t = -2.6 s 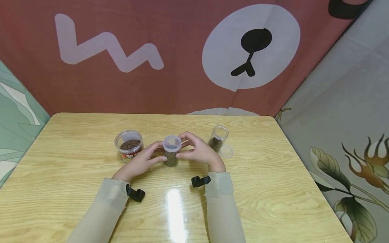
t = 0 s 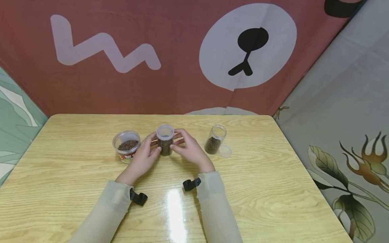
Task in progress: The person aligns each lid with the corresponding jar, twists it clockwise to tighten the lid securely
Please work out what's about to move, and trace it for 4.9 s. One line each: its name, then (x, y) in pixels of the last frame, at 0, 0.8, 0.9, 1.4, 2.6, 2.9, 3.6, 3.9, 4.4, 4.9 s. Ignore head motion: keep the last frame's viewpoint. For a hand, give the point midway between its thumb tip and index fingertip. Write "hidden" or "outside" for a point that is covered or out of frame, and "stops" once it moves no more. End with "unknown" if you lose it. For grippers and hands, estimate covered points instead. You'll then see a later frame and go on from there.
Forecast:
left hand: (160, 140) (157, 134) (156, 133) (157, 132) (196, 139) (202, 139) (213, 139) (215, 137) stops
right hand: (172, 138) (177, 133) (177, 132) (188, 125) (231, 128) (228, 134) (223, 143) (222, 145) stops

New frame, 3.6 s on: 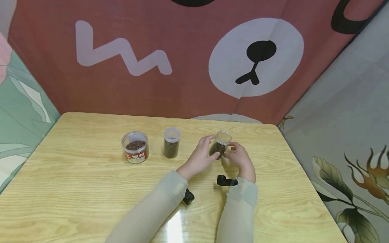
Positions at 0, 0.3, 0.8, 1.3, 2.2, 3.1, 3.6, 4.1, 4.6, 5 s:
clear jar of dark contents: (220, 145) (220, 145) (220, 145) (220, 145) (219, 146) (214, 150) (213, 152) (212, 155) (211, 157) (210, 159)
round translucent plastic lid: (228, 158) (228, 158) (227, 158) (226, 158) (227, 157) (229, 149) (229, 146) (229, 144) (226, 140) (223, 137)
left hand: (218, 144) (220, 142) (220, 141) (220, 139) (220, 141) (215, 144) (213, 147) (212, 149) (211, 152) (210, 153)
right hand: (228, 149) (226, 150) (226, 152) (225, 153) (226, 151) (231, 140) stops

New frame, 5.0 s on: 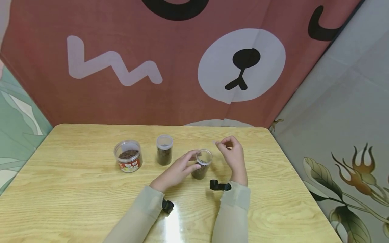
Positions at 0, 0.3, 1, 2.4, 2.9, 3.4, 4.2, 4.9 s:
round translucent plastic lid: (213, 142) (211, 139) (209, 143) (205, 153) (204, 154) stops
right hand: (221, 144) (219, 142) (215, 147) (211, 157) (210, 160) (212, 161) (211, 162) (206, 157)

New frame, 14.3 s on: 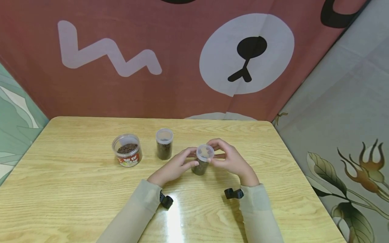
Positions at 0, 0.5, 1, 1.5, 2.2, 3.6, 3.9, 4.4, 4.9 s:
clear jar of dark contents: (201, 161) (201, 161) (201, 159) (201, 156) (199, 152) (196, 144) stops
round translucent plastic lid: (205, 152) (205, 151) (204, 150) (204, 147) (202, 143) (198, 136) stops
left hand: (201, 156) (201, 156) (201, 154) (200, 152) (197, 149) (192, 146) stops
right hand: (208, 153) (208, 152) (208, 151) (207, 149) (206, 148) (204, 143) stops

